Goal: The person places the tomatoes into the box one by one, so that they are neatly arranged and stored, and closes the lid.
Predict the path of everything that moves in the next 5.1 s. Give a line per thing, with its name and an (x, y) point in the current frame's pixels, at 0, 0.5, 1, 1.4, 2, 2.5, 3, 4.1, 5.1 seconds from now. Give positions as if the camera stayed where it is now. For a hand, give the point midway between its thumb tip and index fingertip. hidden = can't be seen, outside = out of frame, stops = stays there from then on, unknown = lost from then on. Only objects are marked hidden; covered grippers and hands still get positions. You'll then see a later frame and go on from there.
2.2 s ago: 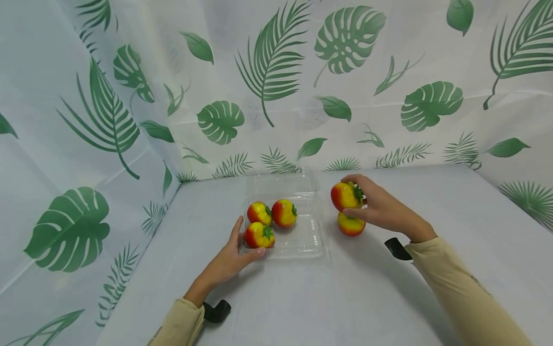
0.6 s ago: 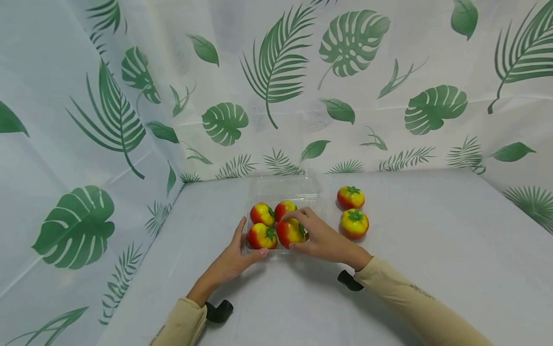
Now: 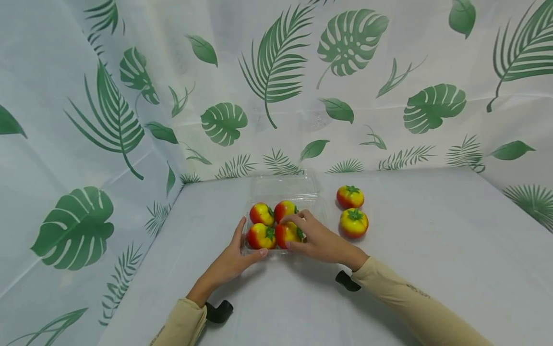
red and yellow tomato: (350, 198) (350, 198) (350, 198) (350, 198) (350, 198) (350, 198) (350, 198) (353, 197) (366, 194)
right hand: (293, 235) (293, 234) (292, 235) (294, 233) (304, 214) (325, 196) (355, 184) (363, 197) (376, 191)

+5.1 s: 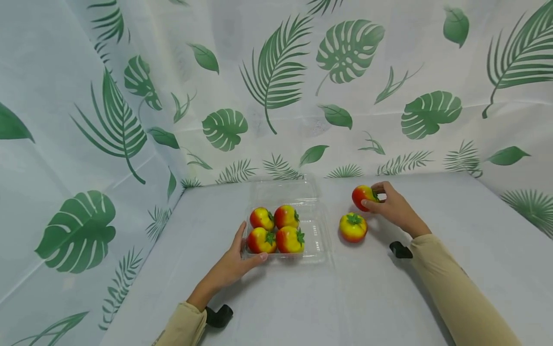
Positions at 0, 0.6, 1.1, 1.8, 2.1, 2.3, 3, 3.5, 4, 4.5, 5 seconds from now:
red and yellow tomato: (365, 198) (361, 188) (343, 191) (313, 208) (309, 213) (309, 214) stops
right hand: (375, 195) (367, 183) (351, 187) (323, 205) (319, 209) (318, 211) (317, 215) (317, 213) (320, 207) (325, 203) (338, 202)

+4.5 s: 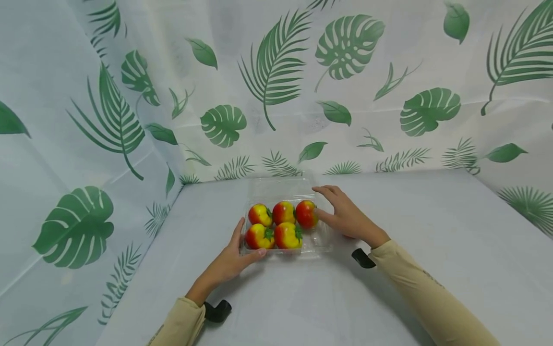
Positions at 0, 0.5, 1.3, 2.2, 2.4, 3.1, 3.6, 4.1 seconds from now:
red and yellow tomato: (351, 223) (351, 223) (351, 223) (351, 226) (350, 226) (348, 214) (336, 207) (321, 214)
right hand: (324, 200) (336, 199) (358, 203) (354, 219) (354, 223) (348, 212) (340, 204) (326, 213)

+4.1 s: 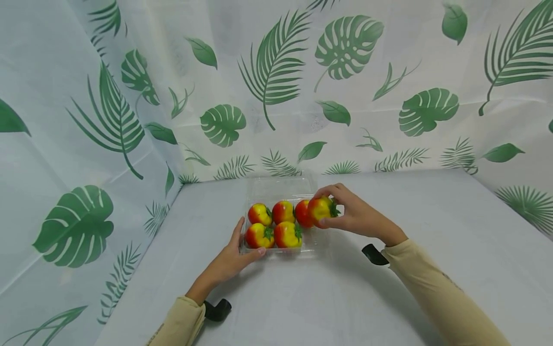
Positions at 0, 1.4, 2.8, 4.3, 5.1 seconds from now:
red and yellow tomato: (322, 211) (311, 228) (313, 234) stops
right hand: (325, 212) (316, 231) (316, 235) (329, 196) (330, 197)

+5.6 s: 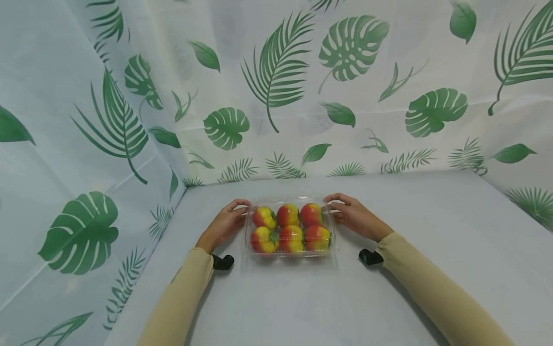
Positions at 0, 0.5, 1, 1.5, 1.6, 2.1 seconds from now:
left hand: (258, 206) (255, 212) (253, 240) (257, 246) (258, 247) unknown
right hand: (335, 203) (336, 207) (337, 208) (342, 215) (343, 220) unknown

